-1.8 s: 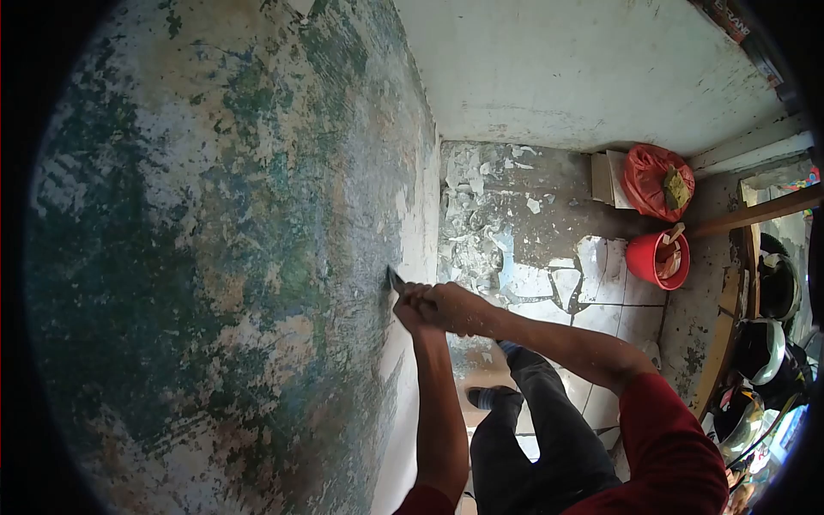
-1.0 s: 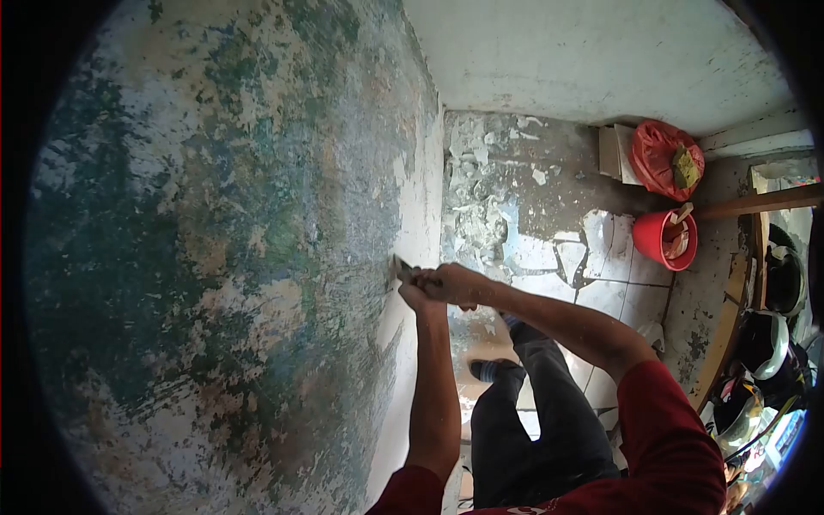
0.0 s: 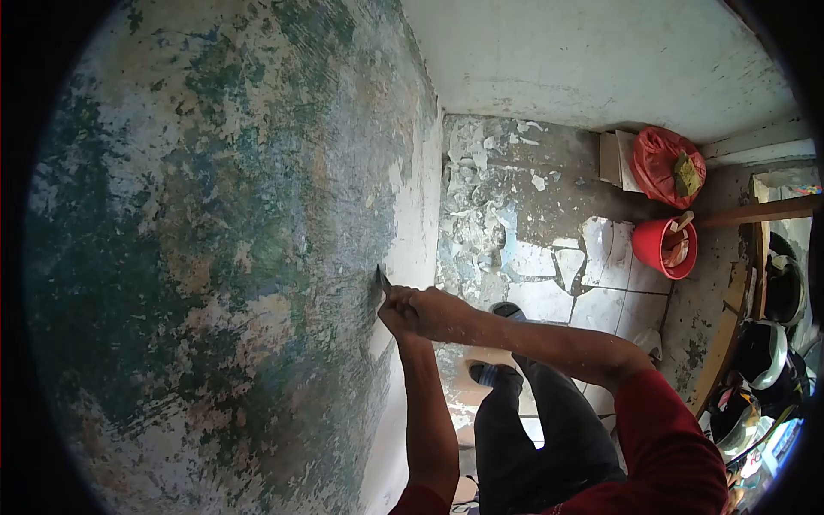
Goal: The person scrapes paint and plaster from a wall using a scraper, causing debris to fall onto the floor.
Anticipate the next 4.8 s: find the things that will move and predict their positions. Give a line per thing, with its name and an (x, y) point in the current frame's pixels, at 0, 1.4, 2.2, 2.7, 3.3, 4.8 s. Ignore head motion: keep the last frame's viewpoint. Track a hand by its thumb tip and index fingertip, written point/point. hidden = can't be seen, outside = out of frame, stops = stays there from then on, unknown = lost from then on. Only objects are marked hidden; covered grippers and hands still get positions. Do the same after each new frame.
metal paint scraper: (385, 282) (434, 393) (366, 412) (369, 390) (375, 380) (386, 367)
left hand: (396, 286)/(396, 295) (421, 387)/(435, 382) (371, 406)/(375, 412) (374, 386)/(382, 395) (380, 375)/(391, 384) (391, 361)/(393, 369)
right hand: (405, 304)/(396, 295) (448, 416)/(453, 414) (398, 454)/(392, 438) (397, 427)/(398, 427) (393, 413)/(393, 413) (404, 394)/(402, 395)

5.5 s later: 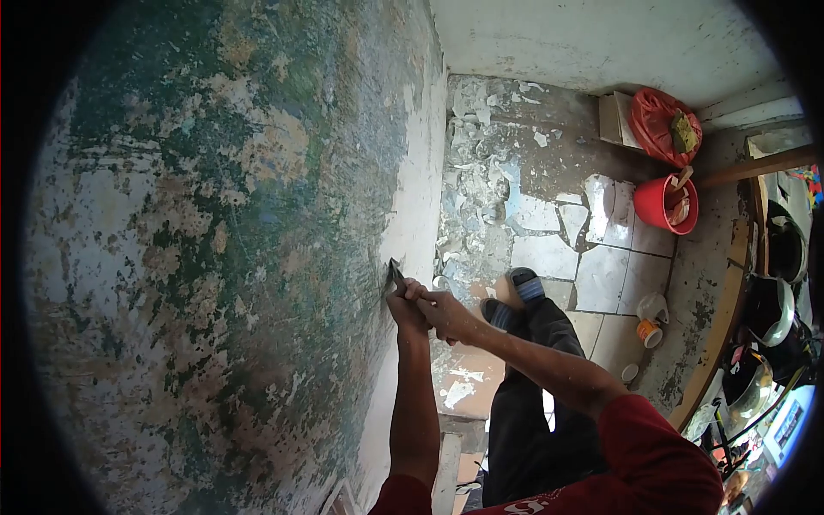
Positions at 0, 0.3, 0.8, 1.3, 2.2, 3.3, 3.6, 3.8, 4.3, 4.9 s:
metal paint scraper: (397, 277) (392, 275) (383, 284) (388, 260) (387, 272) (404, 269) (399, 272) (402, 275) (408, 274) (404, 267)
left hand: (401, 278)/(405, 284) (398, 276)/(402, 282) (388, 288)/(392, 295) (391, 265)/(393, 269) (389, 277)/(393, 283) (412, 280)/(415, 278) (407, 284)/(405, 283) (413, 291)/(409, 290) (417, 283)/(415, 275) (409, 275)/(411, 274)
right hand: (423, 302)/(418, 309) (418, 300)/(413, 304) (415, 315)/(411, 322) (416, 290)/(405, 295) (418, 300)/(406, 305) (418, 286)/(413, 297) (414, 292)/(411, 301) (427, 302)/(426, 311) (425, 291)/(420, 301) (424, 291)/(419, 295)

